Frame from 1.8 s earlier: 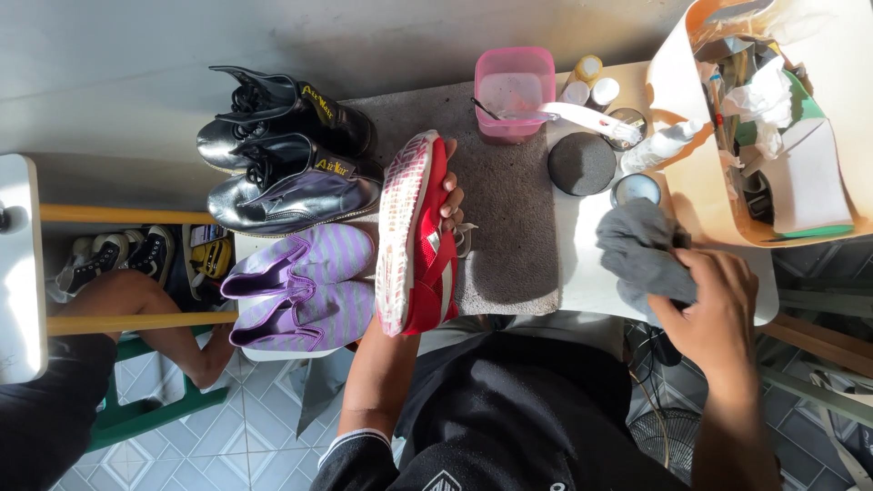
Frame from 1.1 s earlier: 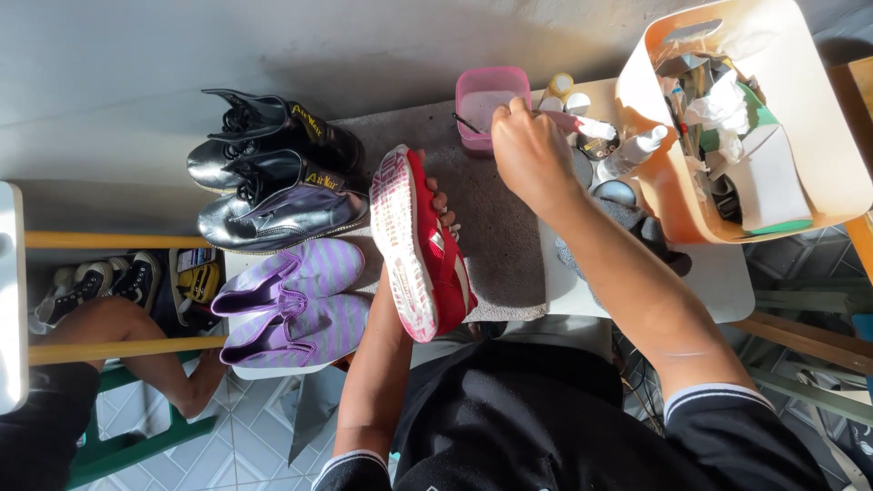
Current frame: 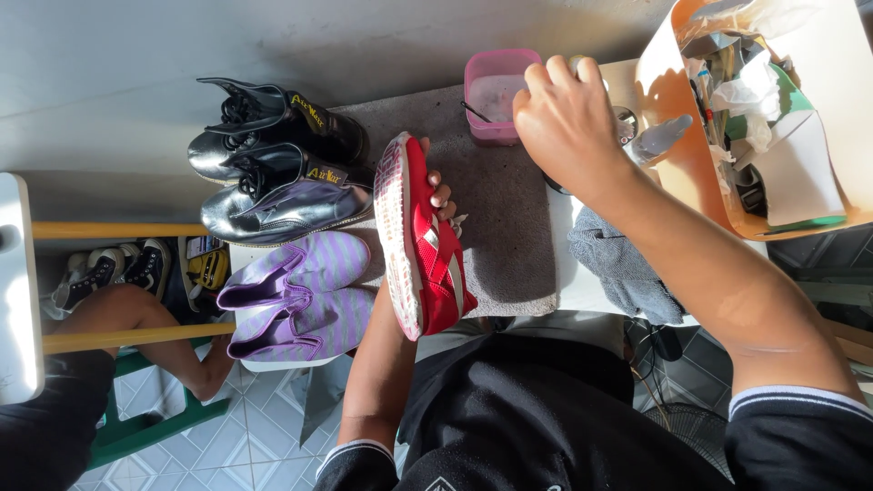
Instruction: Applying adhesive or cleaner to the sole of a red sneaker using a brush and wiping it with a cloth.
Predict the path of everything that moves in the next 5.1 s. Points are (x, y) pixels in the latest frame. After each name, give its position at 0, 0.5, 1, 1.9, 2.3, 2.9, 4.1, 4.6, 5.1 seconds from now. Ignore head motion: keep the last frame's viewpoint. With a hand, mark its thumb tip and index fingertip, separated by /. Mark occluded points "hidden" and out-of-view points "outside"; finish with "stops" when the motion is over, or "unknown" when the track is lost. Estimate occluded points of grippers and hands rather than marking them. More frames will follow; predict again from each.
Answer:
red sneaker: (420, 239) (424, 245) (421, 248) (444, 226) (442, 224) (427, 223) (434, 218) (432, 216) (443, 226)
clear-handled toothbrush: hidden (524, 131) (530, 133) (540, 245) (509, 315) (502, 320) (492, 300) (489, 292) (487, 290)
left hand: (414, 167)/(434, 181) (386, 220)/(421, 156) (395, 205)/(422, 168) (411, 141)/(431, 157) (407, 137)/(430, 158) (387, 136)/(413, 165) (387, 128)/(412, 153) (383, 135)/(408, 153) (404, 135)/(429, 165)
right hand: (543, 107)/(541, 119) (554, 167)/(544, 141) (565, 167)/(550, 142) (578, 284)/(560, 259) (556, 357)/(540, 321) (553, 362)/(541, 326) (537, 333)/(523, 297) (545, 339)/(530, 303) (546, 336)/(529, 300)

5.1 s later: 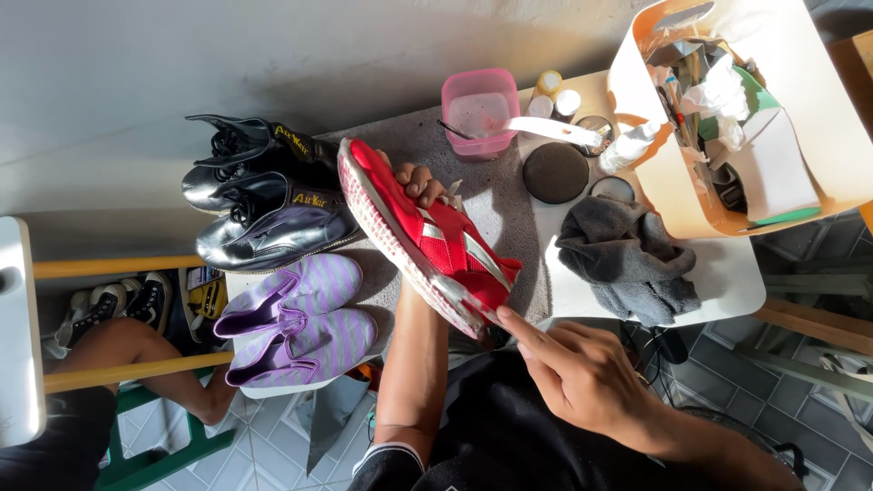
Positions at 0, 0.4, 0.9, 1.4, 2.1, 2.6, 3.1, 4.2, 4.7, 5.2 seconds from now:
red sneaker: (427, 241) (435, 243) (433, 250) (425, 248) (440, 234) stops
grey cloth: (626, 258) (626, 258) (626, 258) (626, 258) (605, 240) (551, 266) (668, 271) (530, 282) (536, 281) (569, 271)
clear-handled toothbrush: (473, 301) (471, 285) (478, 300) (508, 111) (484, 133) stops
left hand: (384, 157)/(407, 184) (397, 159)/(419, 188) (391, 186)/(394, 166) (393, 180)/(401, 159) (408, 173)/(425, 151) (416, 175)/(437, 155) (422, 174)/(448, 158) (435, 176)/(467, 169) (440, 178)/(473, 176) (429, 168)/(466, 170)
right hand: (528, 343)/(506, 308) (513, 318)/(492, 283) (531, 339)/(500, 301) (530, 127)/(520, 87) (603, 280)/(611, 265) (656, 232)/(651, 276) (845, 243)/(788, 228) (486, 325)/(493, 325) (482, 305)/(486, 305) (590, 270)/(579, 260)

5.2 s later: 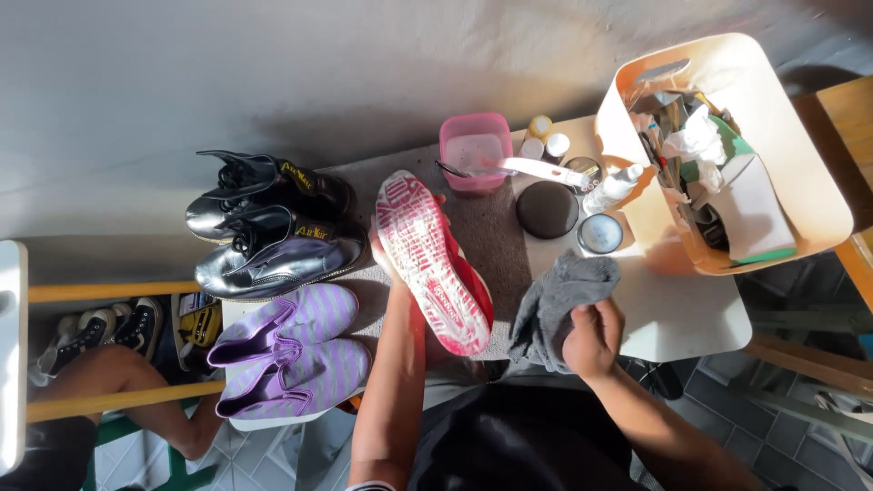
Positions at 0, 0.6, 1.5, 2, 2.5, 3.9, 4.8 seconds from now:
red sneaker: (432, 263) (449, 287) (450, 285) (461, 281) (462, 280) (460, 276) (420, 273)
grey cloth: (559, 303) (493, 273) (490, 272) (524, 314) (495, 295) (514, 300) (522, 286)
left hand: (426, 202)/(462, 204) (422, 207)/(447, 218) (423, 213)/(445, 229) (426, 205)/(441, 230) (447, 212)/(451, 215) (460, 206)/(447, 204) (394, 210)/(422, 213)
right hand: (580, 303)/(569, 293) (450, 286)/(447, 287) (442, 293)/(427, 286) (535, 295)/(512, 289) (465, 275)/(451, 260) (486, 294)/(473, 291) (527, 240)/(514, 231)

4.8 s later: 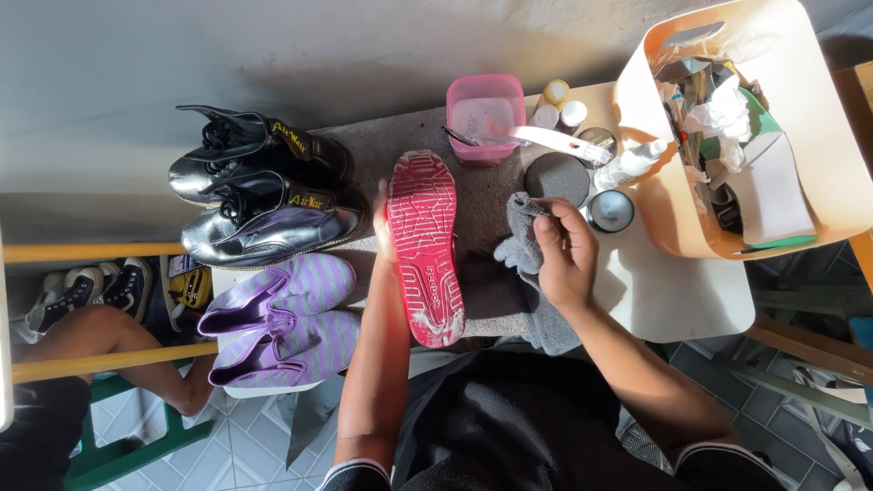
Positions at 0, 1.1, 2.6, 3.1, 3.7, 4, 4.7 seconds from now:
red sneaker: (424, 248) (447, 256) (441, 251) (446, 254) (446, 257) (449, 260) (452, 275)
grey cloth: (535, 270) (503, 272) (507, 285) (518, 283) (491, 257) (487, 245) (546, 298)
left hand: (398, 181)/(428, 185) (426, 204)/(440, 202) (416, 193)/(430, 197) (424, 197)/(432, 210) (407, 188)/(462, 194) (420, 190)/(449, 190) (437, 257)/(467, 205)
right hand: (543, 222)/(529, 211) (444, 259)/(436, 250) (475, 322)/(467, 304) (504, 331)/(495, 339) (457, 312)/(435, 257) (470, 221)/(459, 205) (507, 197)/(505, 197)

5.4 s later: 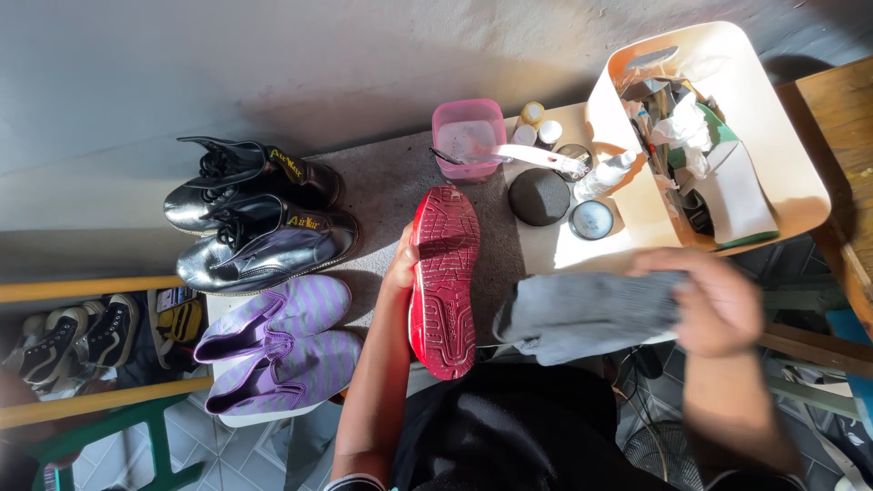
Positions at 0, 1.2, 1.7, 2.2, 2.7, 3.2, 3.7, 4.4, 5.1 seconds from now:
red sneaker: (443, 281) (418, 279) (413, 276) (428, 272) (431, 278) (425, 277) (441, 313) (447, 312) (449, 313)
grey cloth: (593, 314) (676, 296) stops
clear-handled toothbrush: (475, 160) (475, 160) (484, 158) (494, 155) (490, 161) (517, 216) (554, 274) (541, 282) (529, 301)
left hand: (421, 252)/(441, 229) (424, 286)/(369, 241) (411, 339)/(385, 326) (436, 314)/(426, 309) (420, 323)/(412, 313) (419, 314)/(408, 311) (412, 353)/(401, 347) (418, 354)/(408, 347) (418, 358)/(407, 350)
right hand: (674, 285)/(649, 264) (518, 192)/(520, 177) (516, 136)/(512, 152) (525, 156)/(537, 153) (516, 163)/(539, 165) (564, 218)/(595, 246) (594, 272)/(609, 304) (578, 274)/(596, 305) (566, 288)/(590, 317)

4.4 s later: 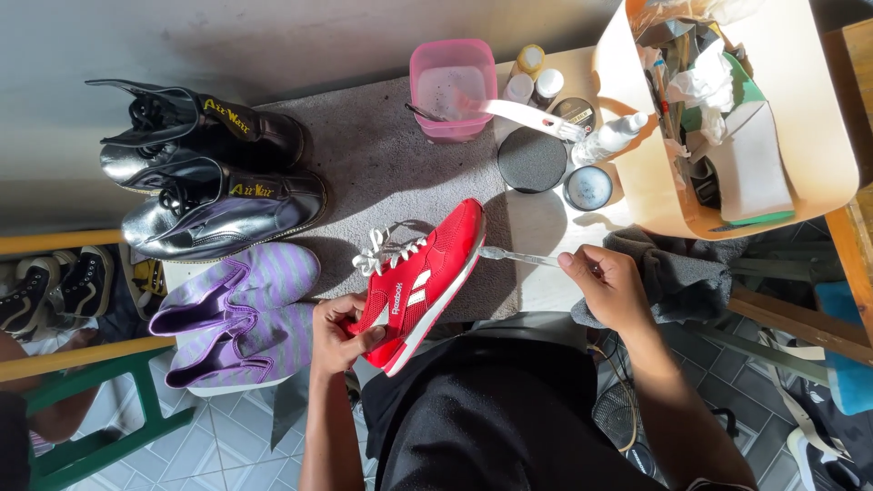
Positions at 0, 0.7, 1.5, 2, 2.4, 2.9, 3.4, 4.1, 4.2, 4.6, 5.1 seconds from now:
red sneaker: (420, 286) (423, 287) (418, 288) (417, 289) (417, 287) (420, 255) stops
clear-handled toothbrush: (524, 258) (508, 279) (515, 269) (524, 225) (511, 265) (504, 247) (484, 280) (484, 286) (489, 269) (496, 261) (503, 243)
left hand: (387, 332)/(378, 323) (388, 335)/(378, 325) (386, 334)/(375, 327) (385, 334)/(375, 326) (383, 332)/(372, 325) (403, 299)/(390, 303) (403, 299)/(390, 302) (403, 298)/(392, 296) (403, 299)/(392, 296) (399, 298)/(392, 296) (395, 301)/(390, 296)
right hand: (564, 252)/(580, 286) (550, 268)/(573, 299) (557, 258)/(583, 290) (561, 224)/(584, 260) (550, 248)/(575, 282) (546, 247)/(563, 283) (525, 270)/(556, 296) (521, 275)/(551, 299) (530, 263)/(558, 289) (539, 250)/(565, 281) (545, 235)/(570, 265)

